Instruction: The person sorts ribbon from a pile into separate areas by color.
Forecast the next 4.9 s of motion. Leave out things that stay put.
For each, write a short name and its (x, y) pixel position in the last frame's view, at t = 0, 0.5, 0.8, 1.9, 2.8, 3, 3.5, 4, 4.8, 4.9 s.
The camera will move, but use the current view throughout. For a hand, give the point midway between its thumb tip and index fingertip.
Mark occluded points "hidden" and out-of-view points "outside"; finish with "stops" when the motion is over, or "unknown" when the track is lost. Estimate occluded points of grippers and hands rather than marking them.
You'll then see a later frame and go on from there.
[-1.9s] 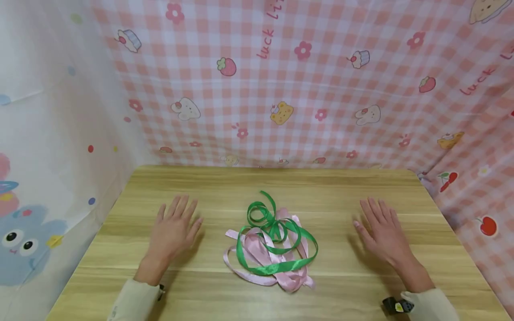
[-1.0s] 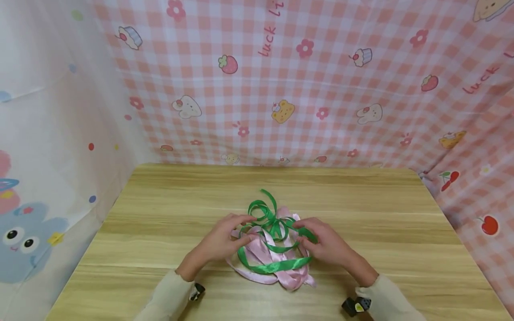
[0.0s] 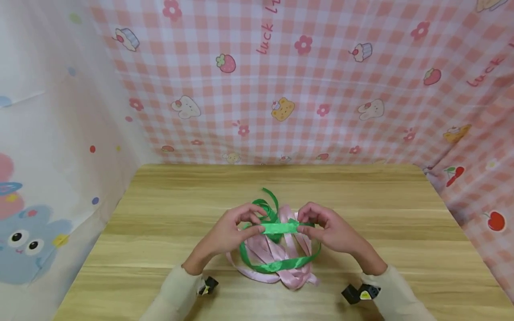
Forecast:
green satin ribbon: (279, 228) (284, 216) (282, 209) (281, 198) (276, 182) stops
left hand: (264, 221) (250, 211) (229, 202) (195, 192) (196, 180) (198, 177) (201, 177) (197, 175) (255, 205) (259, 210)
right hand: (296, 223) (320, 208) (335, 202) (368, 191) (351, 176) (352, 176) (356, 177) (357, 178) (285, 209) (280, 213)

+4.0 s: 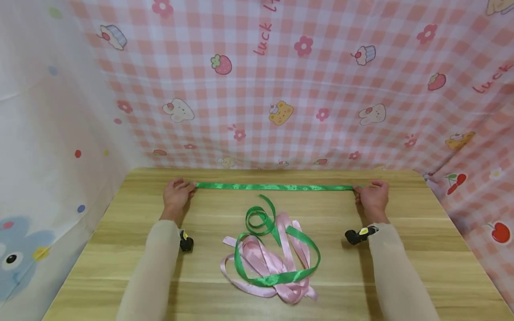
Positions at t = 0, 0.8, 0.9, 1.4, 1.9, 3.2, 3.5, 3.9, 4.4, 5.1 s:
green satin ribbon: (261, 221) (261, 221) (261, 221) (263, 236) (268, 239) (269, 215) (272, 216) (279, 218) stops
left hand: (191, 180) (251, 212) (256, 218) (258, 231) (260, 233) (222, 206) (212, 204) (200, 209) (187, 208) (185, 204)
right hand: (357, 183) (282, 217) (277, 221) (270, 232) (274, 235) (323, 202) (341, 201) (356, 204) (369, 205) (376, 211)

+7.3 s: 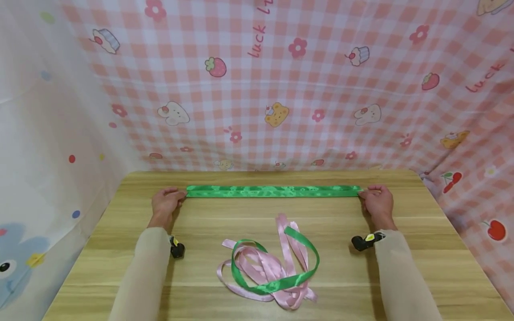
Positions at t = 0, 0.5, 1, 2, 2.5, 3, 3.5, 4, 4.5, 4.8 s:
green satin ribbon: (275, 285) (275, 285) (275, 285) (281, 283) (281, 285) (284, 262) (278, 237) (276, 229) (277, 226) (279, 226)
left hand: (186, 190) (185, 190) (183, 187) (275, 266) (277, 283) (271, 258) (240, 233) (216, 222) (202, 218) (195, 220)
right hand: (357, 189) (358, 189) (358, 189) (287, 272) (292, 280) (299, 252) (315, 228) (329, 222) (338, 217) (345, 216)

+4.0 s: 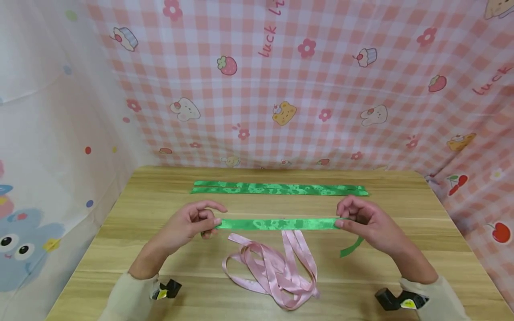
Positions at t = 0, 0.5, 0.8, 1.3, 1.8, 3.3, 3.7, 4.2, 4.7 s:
green satin ribbon: (282, 224) (283, 221) (285, 221) (286, 218) (283, 211) (279, 197) stops
left hand: (224, 215) (210, 211) (204, 212) (195, 208) (189, 202) (189, 187) stops
right hand: (334, 218) (342, 213) (350, 213) (365, 213) (373, 206) (362, 193) stops

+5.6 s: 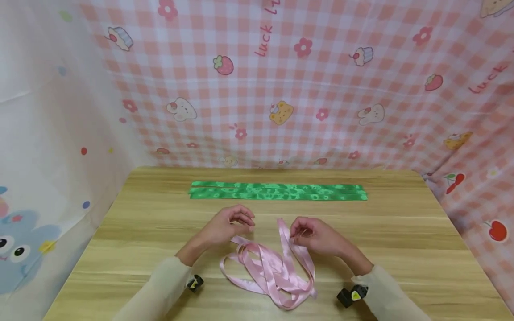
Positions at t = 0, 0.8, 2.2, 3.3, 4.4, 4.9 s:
pink satin ribbon: (267, 267) (267, 266) (270, 231) (271, 196) (282, 214) (282, 215)
left hand: (251, 220) (270, 248) (259, 210) (196, 191) (190, 207) (188, 205)
right hand: (290, 235) (279, 255) (272, 213) (334, 189) (377, 205) (377, 210)

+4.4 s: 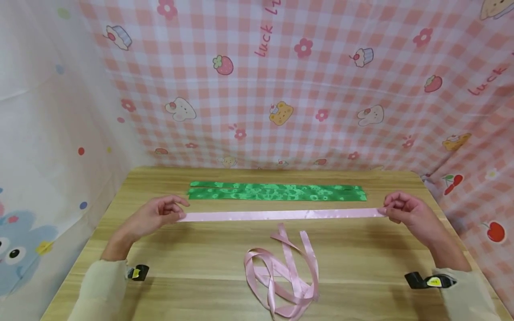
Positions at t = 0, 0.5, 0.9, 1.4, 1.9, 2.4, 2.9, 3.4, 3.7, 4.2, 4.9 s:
pink satin ribbon: (262, 254) (262, 254) (262, 254) (262, 254) (262, 254) (262, 254) (262, 254) (262, 254) (263, 260) (270, 247) (281, 220)
left hand: (189, 208) (187, 206) (187, 203) (182, 205) (182, 204) (180, 204) (226, 213) (261, 239) (259, 244) (263, 238) (248, 216)
right hand: (376, 206) (376, 210) (373, 209) (372, 209) (374, 208) (374, 208) (313, 235) (279, 254) (285, 259) (271, 246) (318, 211)

